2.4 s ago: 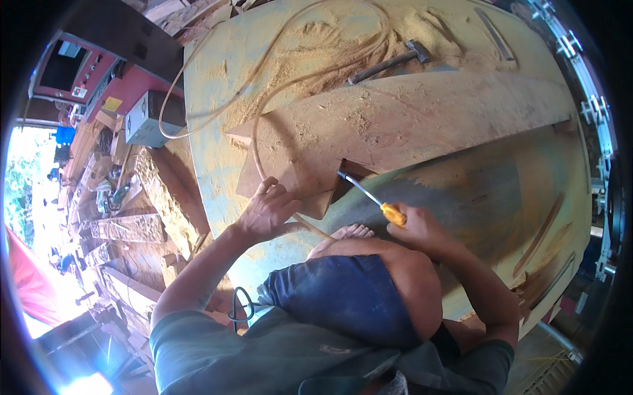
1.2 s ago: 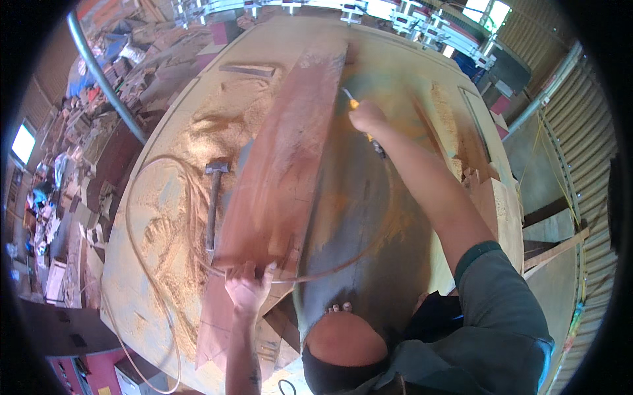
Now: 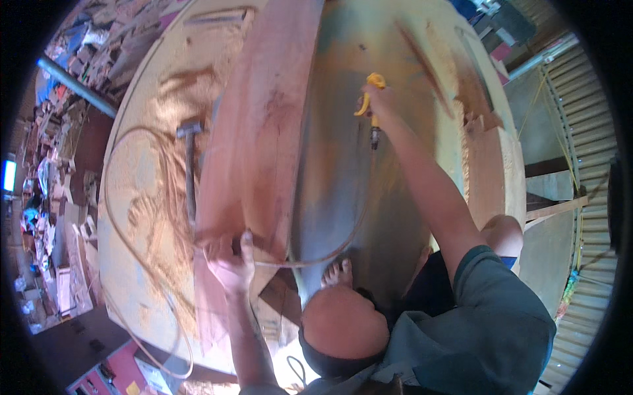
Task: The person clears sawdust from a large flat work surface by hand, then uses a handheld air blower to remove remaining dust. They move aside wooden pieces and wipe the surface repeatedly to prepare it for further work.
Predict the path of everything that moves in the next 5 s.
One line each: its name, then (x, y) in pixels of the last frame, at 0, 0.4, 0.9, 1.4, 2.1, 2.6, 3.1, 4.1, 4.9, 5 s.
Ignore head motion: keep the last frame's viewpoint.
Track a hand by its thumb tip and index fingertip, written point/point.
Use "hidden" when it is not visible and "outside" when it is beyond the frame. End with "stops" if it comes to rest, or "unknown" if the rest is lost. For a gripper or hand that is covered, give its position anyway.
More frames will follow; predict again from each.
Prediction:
yellow air blow gun: (374, 95) (377, 161) (375, 121) (385, 135) (355, 154) (330, 155) (330, 155) (327, 155) (324, 38) (237, 1)
long translucent air hose: (259, 264) (216, 316) (243, 310) (260, 294) (243, 308) (221, 325) (188, 214) (310, 273) (215, 247) (158, 291)
left hand: (246, 233)/(235, 238) (173, 299)/(170, 294) (209, 293)/(213, 299) (229, 273)/(227, 276) (202, 291)/(202, 295) (186, 303)/(177, 302) (347, 262)/(343, 240) (337, 216)/(332, 201) (316, 142)/(329, 121) (206, 132)/(222, 105)
right hand: (366, 86)/(366, 91) (378, 149)/(376, 152) (373, 106)/(370, 111) (382, 124)/(381, 128) (356, 161)/(356, 164) (337, 170)/(339, 173) (404, 179)/(408, 170) (495, 318)/(488, 324) (498, 306)/(491, 316) (498, 298)/(491, 310)

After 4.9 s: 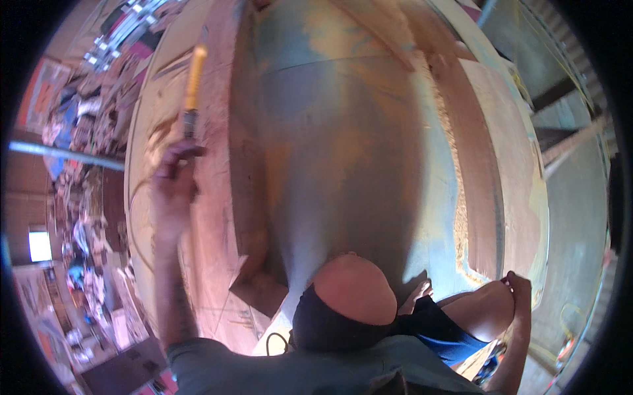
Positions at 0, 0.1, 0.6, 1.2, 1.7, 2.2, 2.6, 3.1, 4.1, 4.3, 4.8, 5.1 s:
yellow air blow gun: (195, 79) (128, 95) (166, 245) hidden hidden hidden hidden hidden hidden hidden (177, 227) (177, 227)
long translucent air hose: (195, 257) (165, 299) (150, 203) hidden hidden hidden hidden hidden (181, 310) stops
long thin wooden strip: (374, 32) (374, 32) (374, 32) (374, 32) (366, 33) (392, 109) (422, 164) (567, 245) hidden hidden hidden hidden
left hand: (194, 168)/(198, 148) (133, 189)/(135, 171) (174, 264)/(171, 258) (229, 169)/(205, 149) (244, 167)/(213, 142) (230, 169)/(205, 145) (217, 156)/(199, 139) (218, 136)/(204, 123) (247, 329)/(217, 328) (250, 323)/(217, 322) outside outside
right hand: (509, 274)/(504, 288) (507, 265)/(503, 280) (479, 252)/(492, 260) (411, 89)/(423, 91) (407, 74)/(413, 75) (406, 186)/(420, 179) (414, 199)/(424, 201) (521, 317)/(523, 323) (565, 250)/(564, 245) (534, 195)/(539, 180) (204, 339)/(183, 323) (205, 327)/(194, 311)

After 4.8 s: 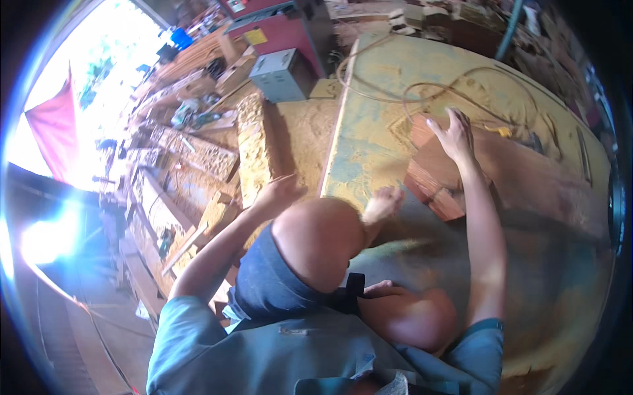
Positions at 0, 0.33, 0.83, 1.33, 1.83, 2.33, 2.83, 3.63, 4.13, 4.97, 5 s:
left hand: (302, 197)/(297, 183) (246, 266)/(248, 262) (267, 301)/(265, 306) (194, 198)/(191, 197) (229, 201)/(231, 199) (246, 188)/(247, 188) (192, 236)/(195, 244) (225, 128)/(227, 132) (219, 152)/(223, 161) (298, 60)/(300, 66) (297, 67)/(302, 71)
right hand: (429, 125)/(447, 110) (415, 121)/(429, 115) (432, 124)/(446, 114) (432, 130)/(446, 127) (415, 138)/(429, 136) (436, 142)/(447, 131) (346, 154)/(360, 151) (297, 128)/(307, 131) (298, 86)/(304, 91) (306, 167)/(310, 173) (308, 164)/(312, 170)

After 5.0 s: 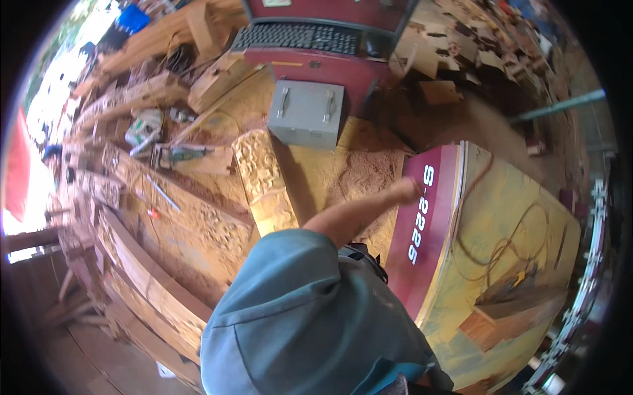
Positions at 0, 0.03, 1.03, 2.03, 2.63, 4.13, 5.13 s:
orange and black tape measure: hidden hidden (196, 59) (211, 73) (178, 162) (333, 373) outside
left hand: (425, 194)/(419, 194) (424, 209)/(420, 204) (230, 216)/(237, 220) (200, 149)/(207, 155) (197, 164)/(202, 161) (429, 369)/(418, 365) outside
right hand: (394, 303)/(396, 306) (396, 301)/(398, 304) (219, 90)/(230, 92) (222, 80)/(226, 76) (198, 162)/(200, 166) (338, 351)/(336, 344) (335, 363)/(339, 358)

